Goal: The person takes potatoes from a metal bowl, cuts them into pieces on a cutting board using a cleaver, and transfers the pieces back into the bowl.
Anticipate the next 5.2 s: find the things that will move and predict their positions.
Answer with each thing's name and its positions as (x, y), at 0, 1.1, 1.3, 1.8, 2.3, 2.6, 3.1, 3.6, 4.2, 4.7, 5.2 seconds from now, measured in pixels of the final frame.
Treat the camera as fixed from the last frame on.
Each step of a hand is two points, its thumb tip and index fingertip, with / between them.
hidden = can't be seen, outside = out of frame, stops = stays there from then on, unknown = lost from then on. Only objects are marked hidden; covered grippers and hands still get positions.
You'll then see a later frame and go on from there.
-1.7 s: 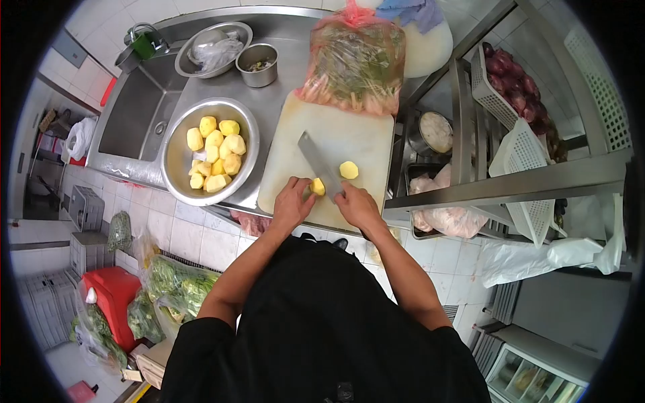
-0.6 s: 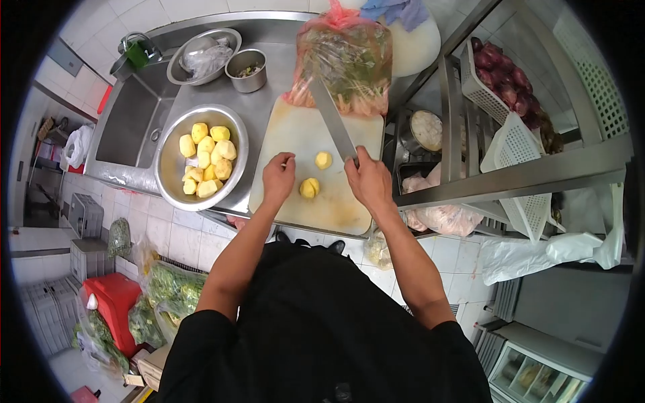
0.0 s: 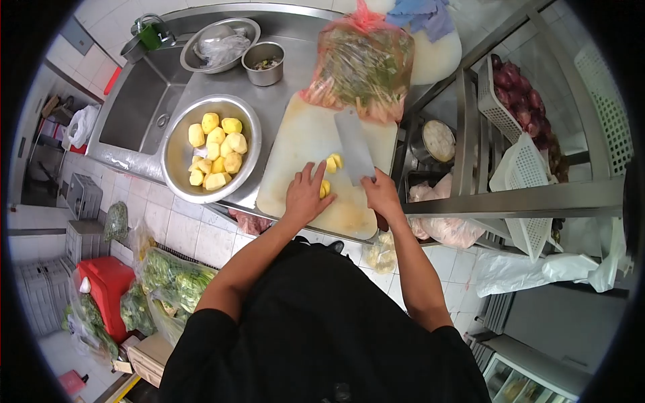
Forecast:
steel cleaver with wooden handle: (358, 156) (318, 188) (276, 176) (339, 188) (360, 195) (363, 182) (338, 175) (337, 164) (328, 173) (349, 160) (326, 153)
peeled potato half: (324, 188) (287, 154) (219, 154) hidden hidden hidden hidden hidden hidden hidden hidden
peeled potato half: (334, 162) (293, 145) (228, 146) hidden hidden hidden hidden hidden hidden hidden hidden
peeled yellow potato: (195, 177) (195, 177) (196, 177) (196, 177) (196, 177) (313, 167) (326, 180) (328, 179) (329, 178) (332, 187) (328, 187)
left hand: (330, 192)/(326, 163) (300, 158)/(288, 135) (231, 158)/(224, 141) (219, 171)/(217, 156) (215, 164)/(211, 151) (315, 175)/(312, 150) (319, 191)/(318, 176) (322, 188)/(322, 178) (321, 189)/(322, 178) (328, 193)/(331, 175) (302, 193)/(300, 185)
right hand: (363, 178)/(364, 178) (321, 204)/(321, 204) (289, 197)/(290, 197) (343, 208)/(344, 210) (361, 218)/(361, 219) (364, 208)/(370, 206) (349, 205)/(355, 202) (348, 197)/(354, 196) (339, 200)/(344, 196) (356, 188)/(361, 185) (340, 190)/(346, 184)

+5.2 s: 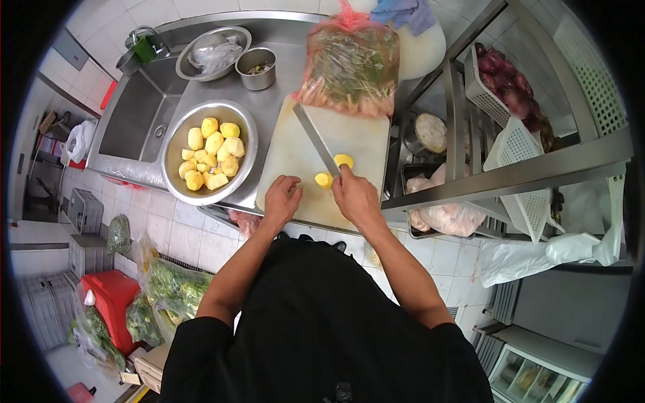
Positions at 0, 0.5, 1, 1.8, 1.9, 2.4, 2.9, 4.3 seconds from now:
steel cleaver with wooden handle: (321, 147) (347, 158) (363, 162) (352, 147) (356, 138) (369, 164) (356, 189) (362, 177)
peeled yellow potato: (324, 179) (324, 179) (339, 160) (344, 170) (345, 170) (333, 167) (344, 165) hidden
peeled golden potato: (230, 166) (230, 166) (230, 166) (230, 166) (230, 166) (230, 166) (230, 166) (324, 170)
left hand: (299, 189)/(297, 181) (314, 179)/(313, 170) (337, 169)/(336, 153) (339, 176)/(337, 173) (339, 176)/(336, 173) (324, 172)/(319, 152) (335, 180)/(342, 153) (325, 182)/(316, 163)
right hand: (336, 182)/(342, 176) (351, 181)/(353, 183) (369, 186)/(373, 187) (360, 180)/(365, 180) (362, 177)/(367, 175) (374, 189)/(375, 187) (359, 203)/(359, 205) (367, 202)/(371, 199)

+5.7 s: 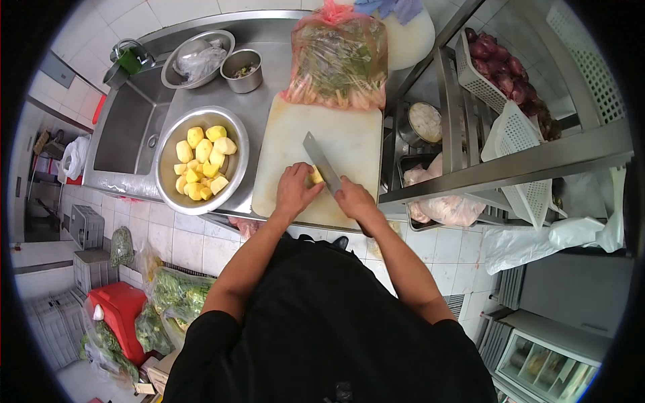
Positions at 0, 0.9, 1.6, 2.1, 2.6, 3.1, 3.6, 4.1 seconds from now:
steel cleaver with wooden handle: (326, 169) (320, 175) (341, 174) (366, 176) (326, 139) (365, 176) (333, 175) (297, 160)
peeled golden potato: (316, 176) (307, 185) (309, 182) (332, 165) (322, 172) (326, 169) (303, 167) hidden
left hand: (318, 183)/(313, 172) (307, 194)/(300, 180) (300, 177)/(297, 166) (328, 168)/(327, 158) (290, 184)/(284, 174) (319, 190)/(318, 155) (310, 181)/(303, 155) (213, 160)/(205, 154)
right hand: (340, 191)/(344, 184) (335, 203)/(340, 198) (352, 201)/(357, 196) (372, 204)/(377, 201) (346, 164)/(349, 160) (371, 190)/(373, 193) (338, 194)/(339, 195) (306, 184)/(309, 188)

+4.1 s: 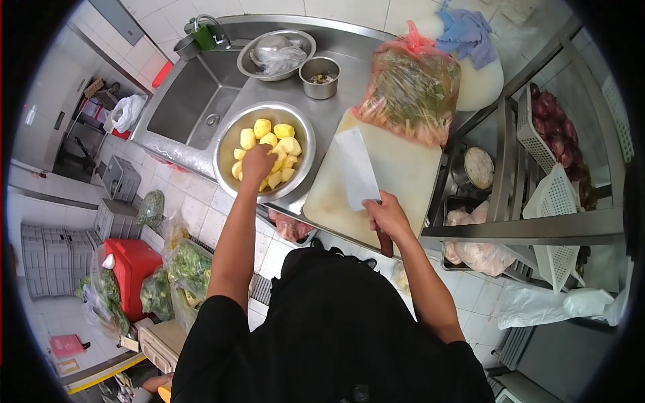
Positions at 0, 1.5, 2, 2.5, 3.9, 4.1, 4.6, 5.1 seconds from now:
steel cleaver with wooden handle: (361, 177) (396, 168) (382, 188) (380, 185) (443, 219) (436, 213) (432, 225) (400, 204)
peeled pale oblong potato: (290, 146) (377, 198) (374, 197) (370, 198) (370, 198) (403, 214) hidden hidden
small pale peeled potato: hidden (297, 149) (297, 149) (297, 149) (297, 149) (297, 149) (297, 151) (365, 196)
left hand: (277, 156)/(269, 147) (368, 205)/(367, 194) (373, 207)/(371, 189) (356, 200)/(354, 189) (346, 171)/(341, 150) (398, 224)/(409, 207) (298, 156)/(295, 146) (360, 207)/(363, 191)
right hand: (364, 202)/(365, 206) (398, 206)/(403, 203) (390, 215)/(394, 210) (389, 217)/(393, 211) (437, 240)/(435, 239) (430, 233)/(429, 233) (427, 246)/(425, 244) (403, 228)/(406, 227)

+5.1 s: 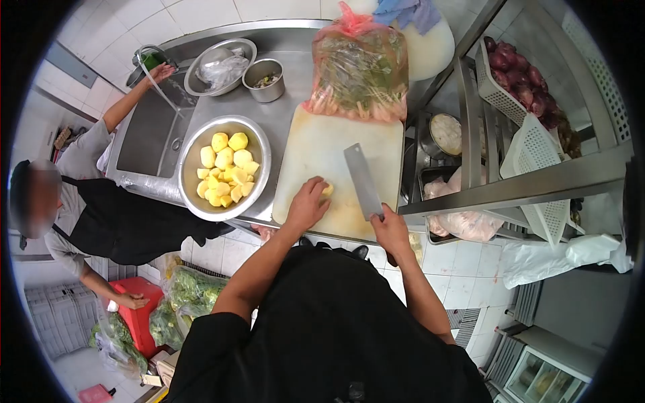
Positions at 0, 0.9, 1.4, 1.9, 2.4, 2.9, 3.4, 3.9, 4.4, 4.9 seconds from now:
steel cleaver with wooden handle: (366, 189) (332, 181) (386, 196) (386, 194) (384, 196) (374, 187) (336, 180) (330, 169) (354, 167) (347, 176)
small pale peeled potato: (326, 189) (320, 190) (283, 161) hidden hidden hidden hidden hidden hidden hidden
peeled pale oval potato: (224, 157) (224, 157) (224, 157) (224, 157) (228, 154) (334, 189) (329, 190) (330, 189) (337, 187) (339, 189)
left hand: (326, 201)/(326, 185) (321, 196)/(314, 181) (293, 157)/(287, 156) (257, 156)/(234, 150) (246, 152)/(233, 146) (334, 188)/(330, 173) (327, 196)/(323, 185) (328, 197)/(323, 185) (344, 196)/(338, 176) (337, 200)/(333, 185)
right hand: (373, 213)/(377, 212) (347, 206)/(350, 202) (388, 218)/(387, 218) (387, 217)/(387, 216) (386, 221)/(386, 215) (380, 216)/(387, 211) (354, 209)/(359, 207) (349, 200)/(354, 196) (366, 197)/(371, 189) (360, 205)/(366, 202)

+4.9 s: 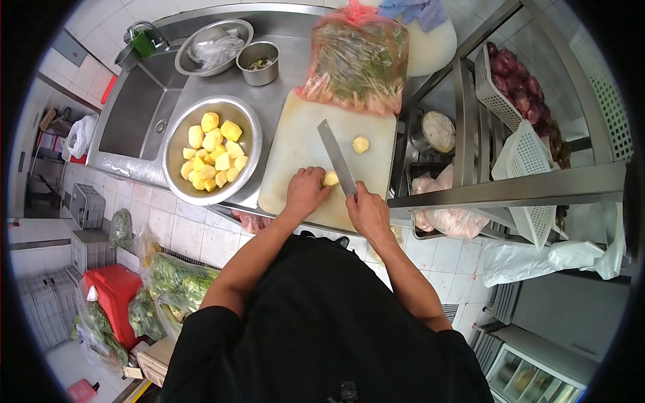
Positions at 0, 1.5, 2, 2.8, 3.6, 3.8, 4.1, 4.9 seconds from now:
steel cleaver with wooden handle: (340, 165) (401, 198) (398, 205) (378, 199) (331, 166) (330, 161) (324, 165) (338, 180)
peeled pale oval potato: (331, 178) (365, 144) (342, 156) hidden hidden hidden hidden hidden
peeled bright yellow potato: (231, 130) (231, 130) (231, 130) (248, 117) (320, 173) (321, 173) (319, 173) (313, 174)
left hand: (327, 189)/(323, 174) (298, 110)/(290, 97) (340, 165)/(344, 147) (260, 123)/(243, 110) (318, 183)/(313, 167) (317, 183)/(313, 168) (316, 183)/(313, 168) (316, 179)/(306, 160)
right hand: (352, 196)/(357, 192) (398, 221)/(397, 220) (395, 228)/(393, 224) (380, 225)/(382, 222) (344, 196)/(348, 192) (345, 193)/(350, 189) (338, 189)/(344, 183) (353, 207)/(357, 201)

